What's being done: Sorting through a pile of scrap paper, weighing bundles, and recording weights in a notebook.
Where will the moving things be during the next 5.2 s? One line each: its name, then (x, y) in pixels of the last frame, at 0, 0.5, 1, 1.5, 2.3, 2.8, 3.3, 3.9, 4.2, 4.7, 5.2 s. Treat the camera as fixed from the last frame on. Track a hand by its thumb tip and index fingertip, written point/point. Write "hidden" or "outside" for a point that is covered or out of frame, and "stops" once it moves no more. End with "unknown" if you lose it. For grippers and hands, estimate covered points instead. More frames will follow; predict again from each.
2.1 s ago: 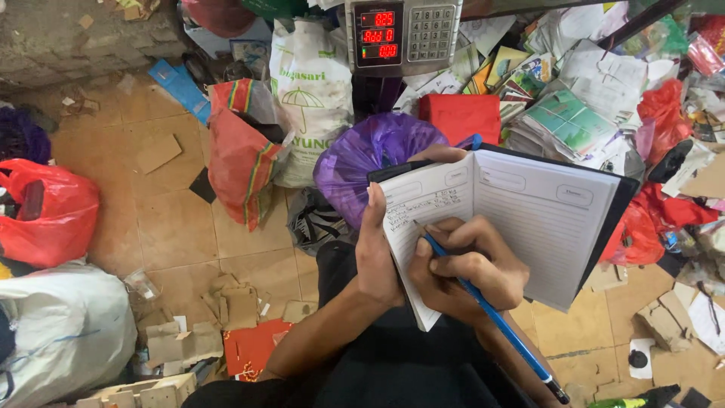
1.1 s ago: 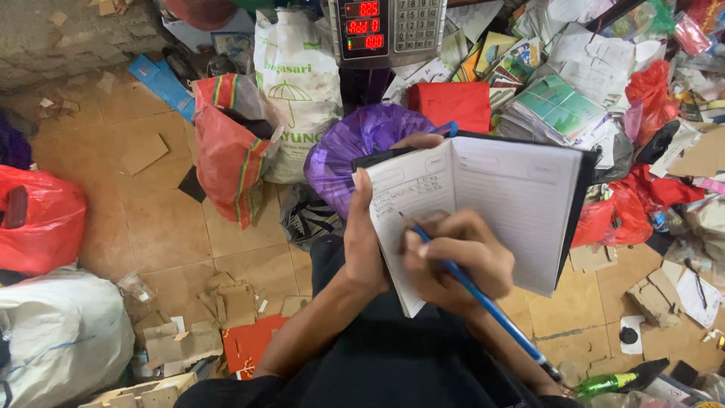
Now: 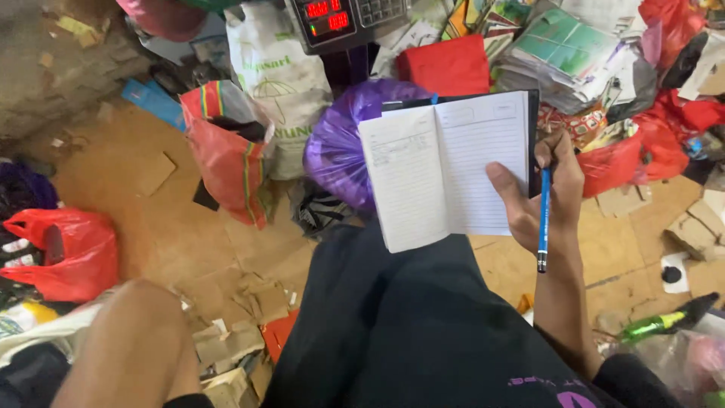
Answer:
open lined notebook with black cover: (442, 170) (429, 181) (441, 197) (428, 182) (435, 191) (427, 185) (424, 185) (421, 183) stops
blue pencil: (545, 209) (544, 229) (568, 239) (548, 248) (475, 274) (452, 270) (448, 266) (444, 267) (441, 266) stops
left hand: (286, 186)/(314, 141) (280, 202)/(282, 125) (318, 243)/(345, 150) (379, 193)/(388, 143) (350, 176)/(385, 126) (339, 167)/(380, 119) (335, 168)/(379, 121) (331, 167)/(376, 119) (329, 166)/(374, 119) (327, 162)/(372, 117) (325, 158)/(373, 113)
right hand: (489, 164)/(537, 162) (487, 178)/(536, 183) (500, 194)/(558, 197) (490, 185)/(531, 185) (379, 221)/(397, 221) (381, 211)/(402, 232) (376, 210)/(399, 232) (373, 210)/(396, 233) (372, 210)/(396, 234) (375, 205)/(396, 229) (375, 202)/(398, 225)

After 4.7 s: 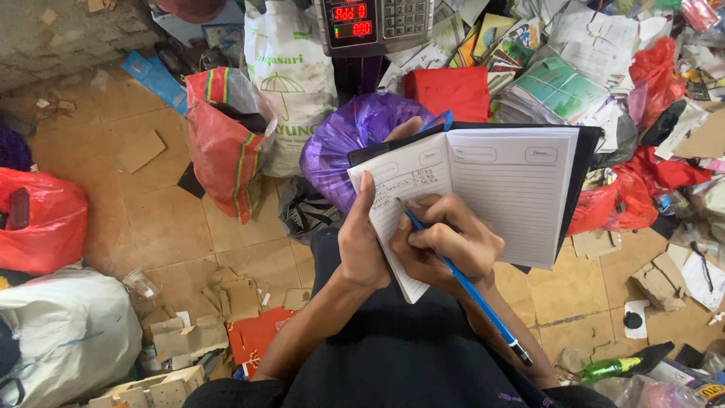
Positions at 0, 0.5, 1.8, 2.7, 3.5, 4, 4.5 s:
left hand: (363, 167)/(407, 128) (361, 163)/(408, 124) (364, 164)/(415, 127) (380, 196)/(414, 171) (360, 169)/(411, 130) (361, 168)/(409, 130) (365, 165)/(410, 126)

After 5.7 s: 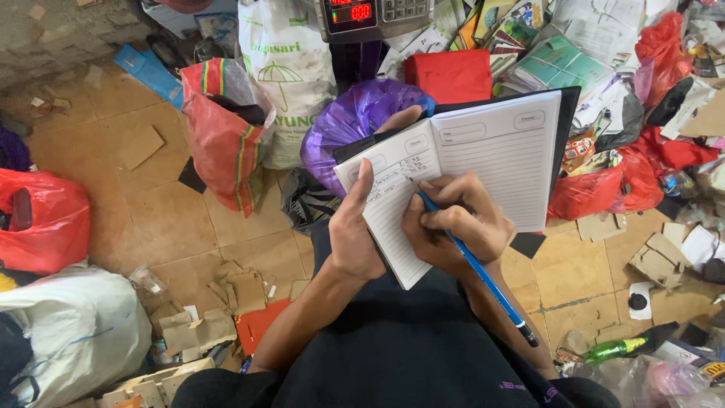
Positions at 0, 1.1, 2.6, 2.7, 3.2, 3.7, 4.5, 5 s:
blue pencil: (472, 262) (471, 261) (479, 269) (480, 269) (474, 263) (471, 258) (467, 248) (466, 252)
right hand: (410, 194)/(433, 224) (410, 196)/(431, 222) (424, 193)/(442, 222) (424, 194)/(443, 221) (416, 196)/(433, 222) (415, 191)/(433, 215) (415, 182)/(433, 210) (415, 184)/(432, 209)

